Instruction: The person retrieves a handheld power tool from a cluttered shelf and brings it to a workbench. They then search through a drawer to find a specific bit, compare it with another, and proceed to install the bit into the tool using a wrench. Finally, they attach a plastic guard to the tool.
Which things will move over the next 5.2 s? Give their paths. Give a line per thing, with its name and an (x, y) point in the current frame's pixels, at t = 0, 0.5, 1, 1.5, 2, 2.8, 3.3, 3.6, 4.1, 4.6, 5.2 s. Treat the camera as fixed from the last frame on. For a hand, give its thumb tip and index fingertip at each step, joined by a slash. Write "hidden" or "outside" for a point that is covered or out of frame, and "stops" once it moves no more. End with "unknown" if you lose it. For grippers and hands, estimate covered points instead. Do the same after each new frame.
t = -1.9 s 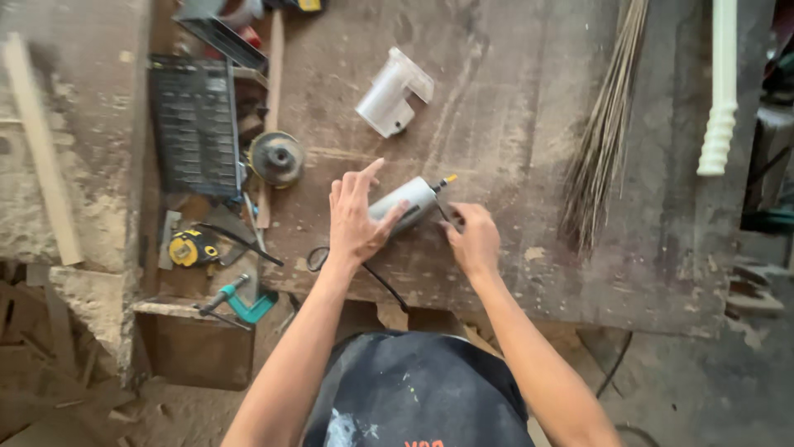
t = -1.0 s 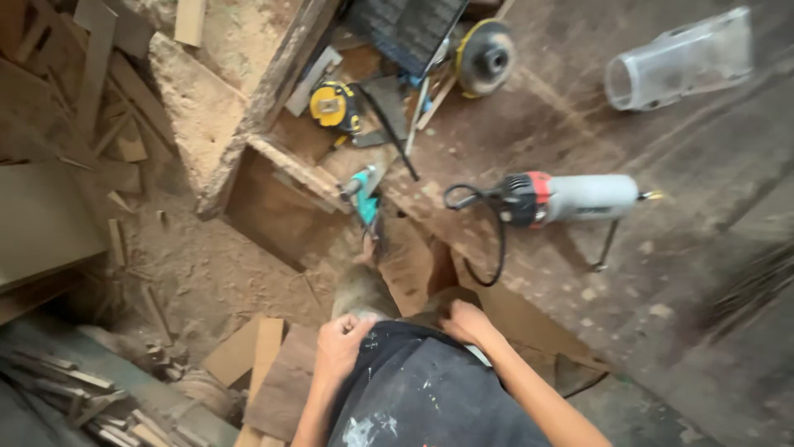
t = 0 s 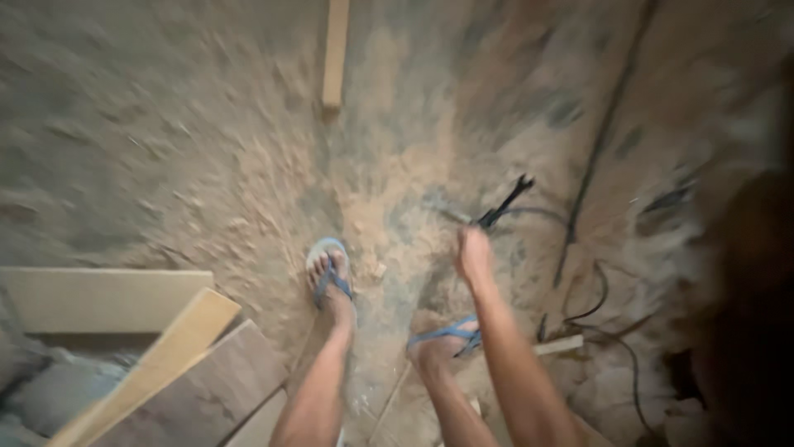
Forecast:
black wrench bundled with silver wrench and cord plug: (504, 205) (510, 203) (549, 410) outside outside outside outside outside outside outside outside
right hand: (460, 247)/(464, 232) (510, 199)/(520, 205) (551, 405)/(557, 387) outside outside outside outside outside outside outside outside

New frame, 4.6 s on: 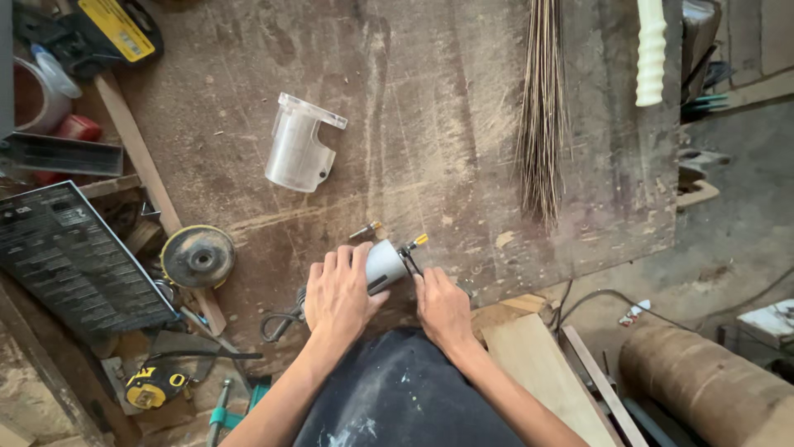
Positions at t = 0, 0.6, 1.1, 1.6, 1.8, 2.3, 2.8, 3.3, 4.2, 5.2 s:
silver and red trim router: (362, 273) (361, 274) (366, 293) (363, 272) (361, 273) (352, 280) (350, 275) (352, 279) (348, 274) (345, 274)
black wrench bundled with silver wrench and cord plug: (417, 271) (419, 267) (415, 276) (420, 274) (423, 284) (436, 296) (487, 265) (521, 292) stops
left hand: (387, 296)/(370, 244) (375, 256)/(364, 242) (376, 262)/(359, 250) (386, 263)/(370, 245) (392, 271)/(370, 250) (412, 289)/(387, 243) (412, 267)/(396, 248) (422, 293)/(390, 244) (412, 291)/(374, 232) (400, 291)/(397, 245)
right hand: (418, 279)/(424, 283) (432, 255)/(459, 223) (428, 267)/(459, 234) (425, 284)/(428, 275) (430, 292)/(433, 286) (442, 306)/(444, 296) (492, 266)/(492, 261) (434, 252)/(436, 233) (417, 253)/(412, 244) (418, 300)/(422, 288)

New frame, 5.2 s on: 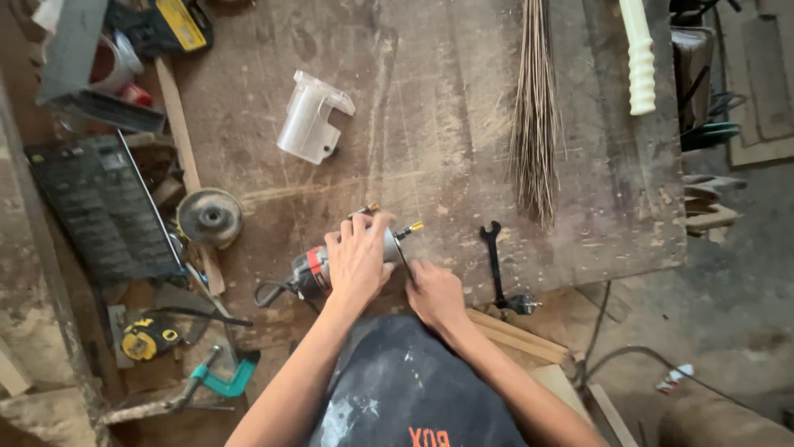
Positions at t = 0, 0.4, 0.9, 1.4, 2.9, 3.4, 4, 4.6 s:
silver and red trim router: (342, 258) (345, 261) (344, 264) (342, 264) (344, 259) (358, 254) (351, 257) (347, 260)
yellow-tipped router bit: (414, 226) (414, 229) (413, 229) (418, 231) (416, 227) (420, 228) (421, 230) (468, 186)
small steel combination wrench: (404, 260) (423, 263) (443, 231) (428, 217) (405, 254) (410, 254) (440, 261) (447, 268)
left hand: (390, 269)/(388, 218) (390, 269)/(398, 226) (402, 264)/(393, 228) (400, 242)/(396, 235) (390, 261)/(393, 224) (401, 260)/(396, 212) (410, 248)/(398, 216) (410, 256)/(393, 213)
right hand: (410, 287)/(416, 276) (426, 280)/(433, 281) (431, 240)/(434, 249) (411, 231)/(409, 238) (407, 265)/(407, 257) (416, 261)/(419, 256) (443, 268)/(450, 259) (473, 194)/(475, 185)

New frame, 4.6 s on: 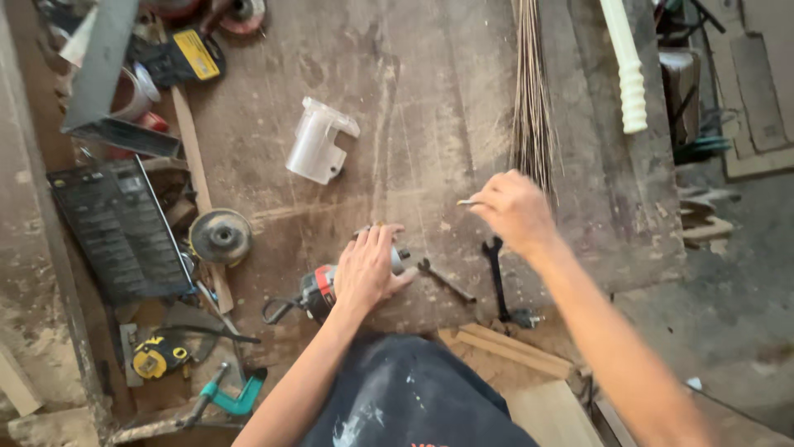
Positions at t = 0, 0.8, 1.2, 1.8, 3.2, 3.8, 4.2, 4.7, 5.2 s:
yellow-tipped router bit: (469, 202) (432, 122) stops
small steel combination wrench: (447, 282) (447, 282) (447, 282) (447, 282) (447, 282) (447, 282) (444, 287) (421, 268) (399, 248)
left hand: (414, 271)/(397, 229) (371, 253)/(361, 243) stops
right hand: (473, 210)/(476, 202) (428, 252)/(427, 242) (428, 252)/(423, 245) (413, 249)/(411, 254) (414, 250)/(409, 250) (409, 248)/(410, 253) (448, 299)/(454, 289) (419, 260)/(423, 262) (379, 210)/(385, 199)

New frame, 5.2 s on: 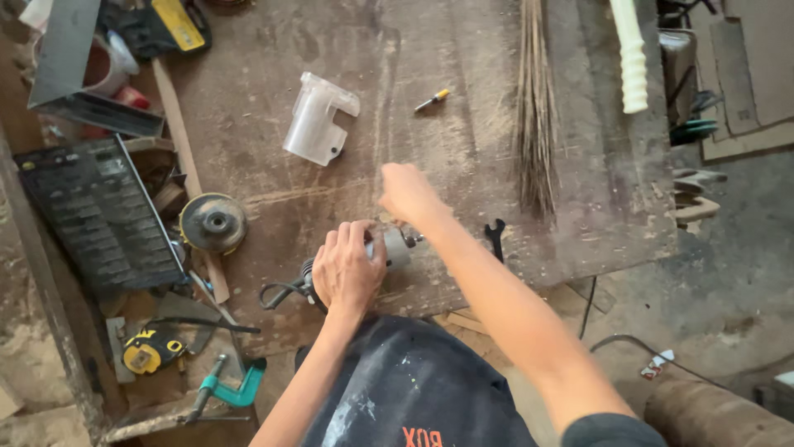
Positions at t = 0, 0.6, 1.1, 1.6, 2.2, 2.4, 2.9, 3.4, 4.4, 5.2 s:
silver and red trim router: (362, 258) (371, 258) (370, 257) (370, 262) (359, 266) (355, 266) (350, 265) (349, 264) (349, 266) (349, 247)
small steel combination wrench: (403, 231) (389, 195) (394, 203) (395, 205) (391, 201) (386, 199) (386, 196) (385, 194) (384, 197) hidden
black wrench bundled with silver wrench and cord plug: (496, 245) (496, 245) (500, 260) (501, 273) (455, 291) (436, 273) (418, 257) (412, 230) (425, 203) (369, 173)
left hand: (379, 234)/(371, 228) (378, 230)/(369, 223) (403, 204)/(387, 213) (404, 204)/(389, 211) (400, 205)/(385, 210) (399, 204)/(385, 208) (399, 204)/(386, 210) (396, 205)/(385, 210) (394, 213)/(387, 223) (376, 222)/(366, 228)
right hand: (381, 192)/(387, 181) (378, 209)/(396, 207) (495, 277)/(507, 270) (499, 285)/(509, 280) (467, 303)/(464, 283) (446, 285)/(442, 270) (432, 273)/(433, 267) (412, 218)/(412, 213) (411, 202)/(417, 206) (361, 128)/(371, 106)

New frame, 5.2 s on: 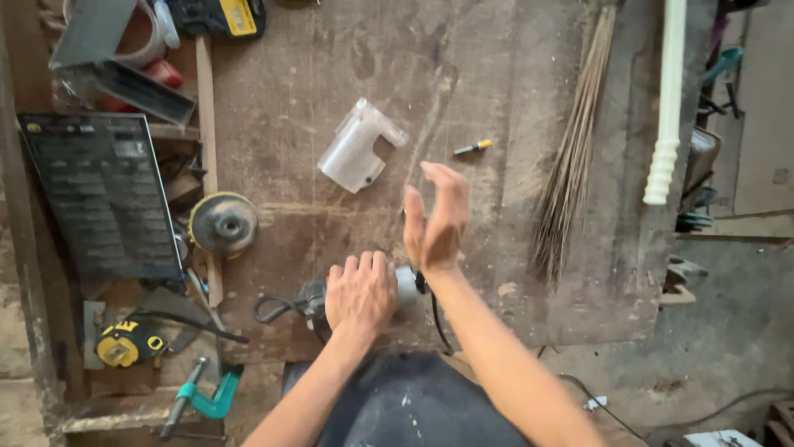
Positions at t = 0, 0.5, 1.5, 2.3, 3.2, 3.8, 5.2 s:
silver and red trim router: (365, 293) (358, 275) (361, 326) (347, 325) (347, 325) (347, 325) (373, 289)
clear plastic router guard: (360, 147) (360, 147) (360, 147) (360, 147) (367, 147) (321, 356) (480, 251)
small steel combination wrench: hidden hidden (412, 252) (426, 221) hidden hidden (106, 335)
black wrench bundled with silver wrench and cord plug: (426, 267) (417, 244) (492, 251) (577, 357) (512, 299) (483, 304) (483, 304)
left hand: (392, 265)/(380, 269) (390, 257)/(378, 263) (393, 271)/(382, 272) (425, 253)/(419, 242) (368, 200)/(319, 145) (294, 445)/(278, 349) (373, 322)/(374, 283)
right hand: (411, 189)/(424, 167) (419, 156)/(424, 134) (490, 230)/(469, 245) (578, 328)/(533, 307) (527, 280)/(524, 280) (396, 171)/(405, 167) (511, 270)/(518, 258)

